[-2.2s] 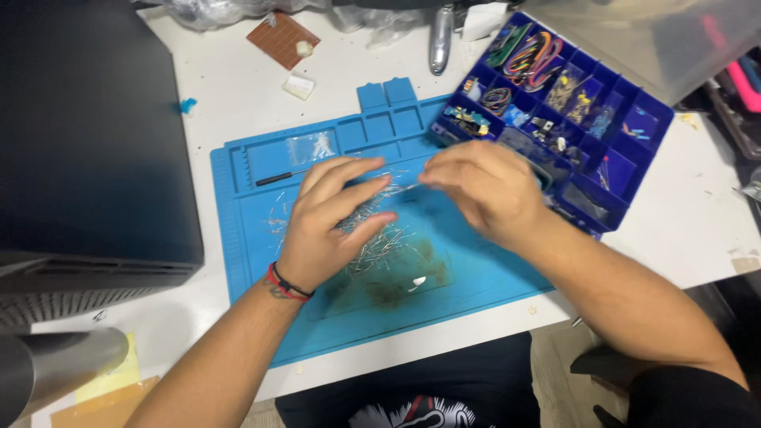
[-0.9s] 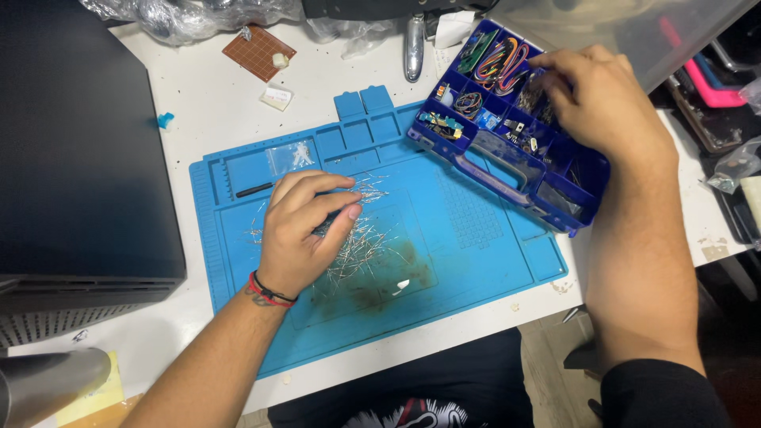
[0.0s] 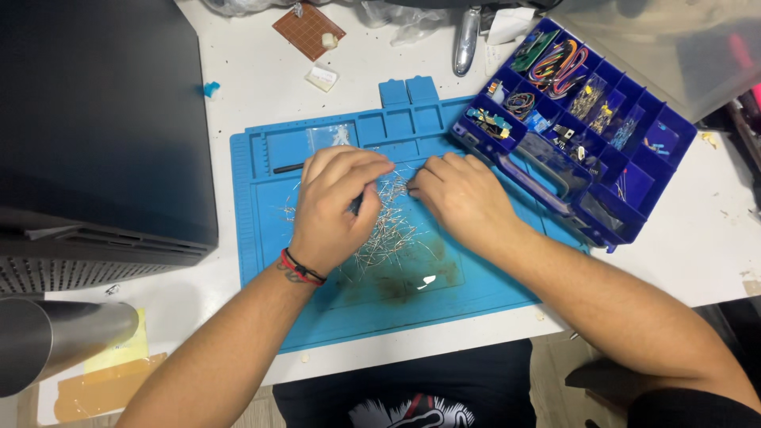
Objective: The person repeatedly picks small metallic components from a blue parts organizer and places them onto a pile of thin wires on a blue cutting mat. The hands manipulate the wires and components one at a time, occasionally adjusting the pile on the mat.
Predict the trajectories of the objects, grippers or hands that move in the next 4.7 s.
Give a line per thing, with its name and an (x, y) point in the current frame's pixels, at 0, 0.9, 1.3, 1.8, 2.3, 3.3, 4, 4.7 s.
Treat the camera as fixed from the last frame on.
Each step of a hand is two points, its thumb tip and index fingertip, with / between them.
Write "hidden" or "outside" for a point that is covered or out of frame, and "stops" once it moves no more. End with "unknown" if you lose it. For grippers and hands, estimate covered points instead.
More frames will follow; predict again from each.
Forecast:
left hand: (371, 180)/(394, 168) (401, 199)/(401, 195) (399, 198)/(401, 195) (403, 202)/(408, 201) stops
right hand: (413, 191)/(422, 187) (413, 194)/(419, 191) (414, 191)/(417, 189) (416, 199)/(423, 198) (418, 196)/(420, 195) (416, 202)/(415, 199) stops

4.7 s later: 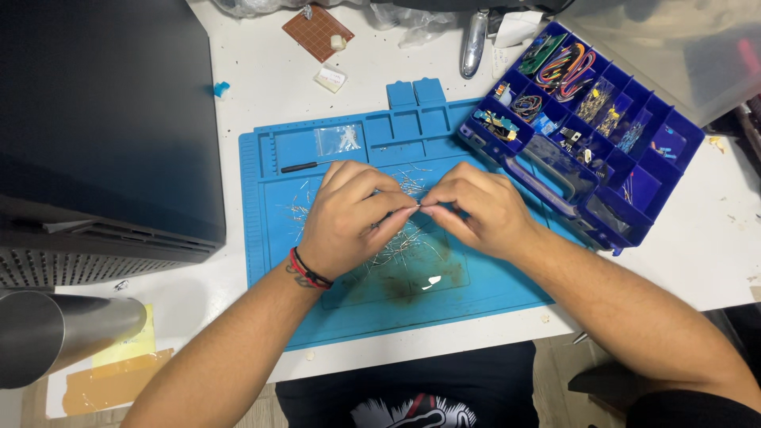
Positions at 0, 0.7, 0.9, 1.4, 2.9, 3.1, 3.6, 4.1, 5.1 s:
small wire-lead component: (420, 206) (604, 95) hidden hidden hidden hidden hidden hidden hidden
small wire-lead component: hidden hidden hidden hidden (409, 192) (413, 194) (421, 206) (422, 211) (415, 193)
left hand: (411, 205)/(412, 205) (416, 207)/(413, 197) (408, 196)/(410, 189) (375, 186)/(400, 179) (402, 200)/(406, 186) (405, 196)/(409, 191) (413, 208)/(415, 208) (415, 214)/(419, 213) (326, 146)/(340, 143)
right hand: (423, 205)/(423, 202) (620, 96)/(614, 92) (616, 96)/(608, 71) (438, 193)/(438, 183) (414, 194)/(423, 192) (416, 195)/(421, 193) (421, 208)/(424, 201) (426, 208)/(428, 206) (421, 193)/(424, 192)

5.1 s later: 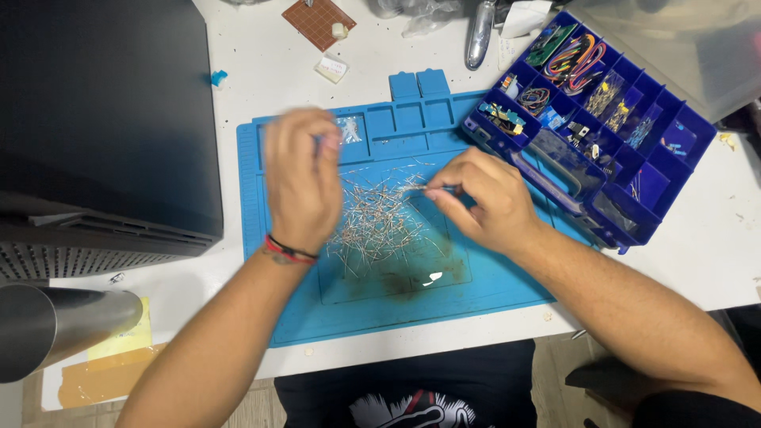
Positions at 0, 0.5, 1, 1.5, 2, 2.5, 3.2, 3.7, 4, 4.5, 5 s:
small wire-lead component: (419, 188) (423, 190) (421, 191) (511, 130) hidden hidden hidden hidden hidden hidden hidden
small wire-lead component: hidden hidden hidden hidden hidden hidden hidden (413, 189) (414, 190) (442, 172) hidden
left hand: (326, 138)/(341, 135) (424, 204)/(414, 183) (407, 187)/(402, 190) (394, 175)/(391, 181) (401, 178)/(392, 184) (362, 165)/(392, 165) (390, 181)/(401, 174) (403, 191)/(403, 189) (406, 192)/(406, 189) (406, 190)/(412, 181) (400, 194)/(415, 189)
right hand: (424, 187)/(427, 187) (430, 190)/(435, 185) (433, 190)/(434, 186) (548, 121)/(533, 128) (653, 71)/(644, 34) (457, 188)/(464, 171) (428, 186)/(439, 183) (419, 196)/(423, 185) (419, 192)/(423, 189) (467, 169)/(467, 174) (637, 85)/(633, 54)

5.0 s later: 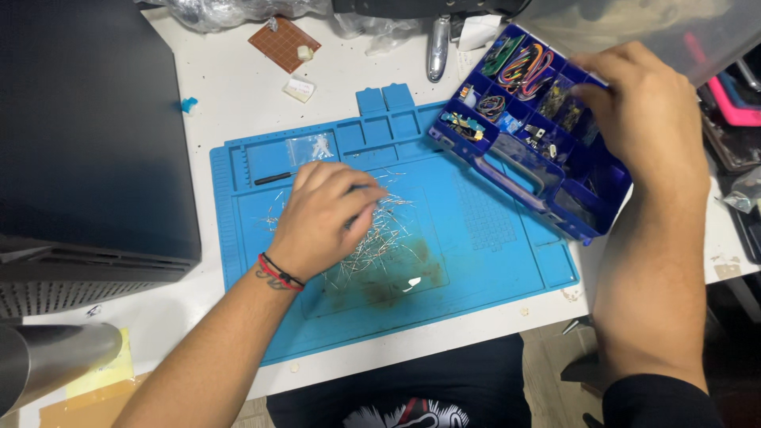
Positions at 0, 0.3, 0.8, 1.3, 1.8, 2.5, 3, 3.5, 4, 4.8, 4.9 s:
small wire-lead component: hidden hidden (392, 210) (396, 207) (393, 210) (383, 205) (379, 195) (384, 200) (397, 213) hidden hidden
left hand: (370, 205)/(384, 199) (382, 225)/(385, 211) (386, 211)/(383, 207) (388, 214)/(389, 206) (383, 208)/(386, 211) (377, 204)/(379, 203) (371, 198)/(373, 198) (379, 202)/(378, 198) (388, 214)/(390, 208) (384, 209)/(382, 198) (384, 208)/(382, 197)
right hand: (580, 89)/(573, 60) (456, 166)/(462, 152) (400, 213)/(411, 211) (403, 205)/(404, 205) (398, 206)/(394, 209) (434, 197)/(449, 159) (719, 49)/(704, 56) (487, 165)/(497, 147) (404, 206)/(408, 211) (612, 53)/(652, 10) (645, 90)/(726, 89)

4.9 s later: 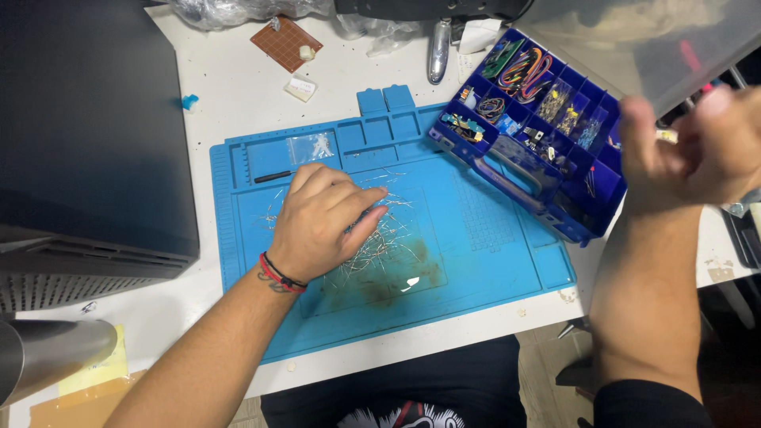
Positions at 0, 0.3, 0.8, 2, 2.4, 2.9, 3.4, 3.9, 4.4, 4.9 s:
left hand: (383, 208)/(381, 198) (383, 209)/(381, 200) (348, 205)/(368, 189) (379, 210)/(379, 202) (378, 206)/(382, 200) (381, 210)/(382, 210) (378, 206)/(381, 208) (379, 207)/(378, 207) (379, 209)/(379, 209) (376, 204)/(377, 201)

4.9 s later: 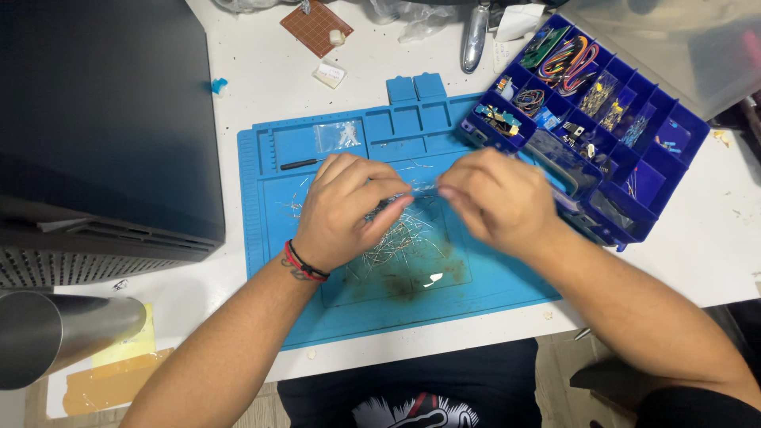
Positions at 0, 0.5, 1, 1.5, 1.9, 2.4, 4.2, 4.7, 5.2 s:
small wire-lead component: (428, 187) (607, 96) hidden hidden hidden hidden hidden hidden hidden
left hand: (406, 194)/(408, 191) (404, 188)/(404, 187) (380, 186)/(403, 179) (392, 191)/(407, 189) (412, 211)/(411, 191) (409, 203)/(406, 203) (409, 195)/(399, 202) (410, 197)/(408, 199) (413, 207)/(411, 207)
right hand: (441, 182)/(439, 183) (630, 86)/(622, 82) (475, 177)/(477, 159) (428, 200)/(439, 197) (430, 201)/(441, 198) (425, 205)/(428, 199) unknown

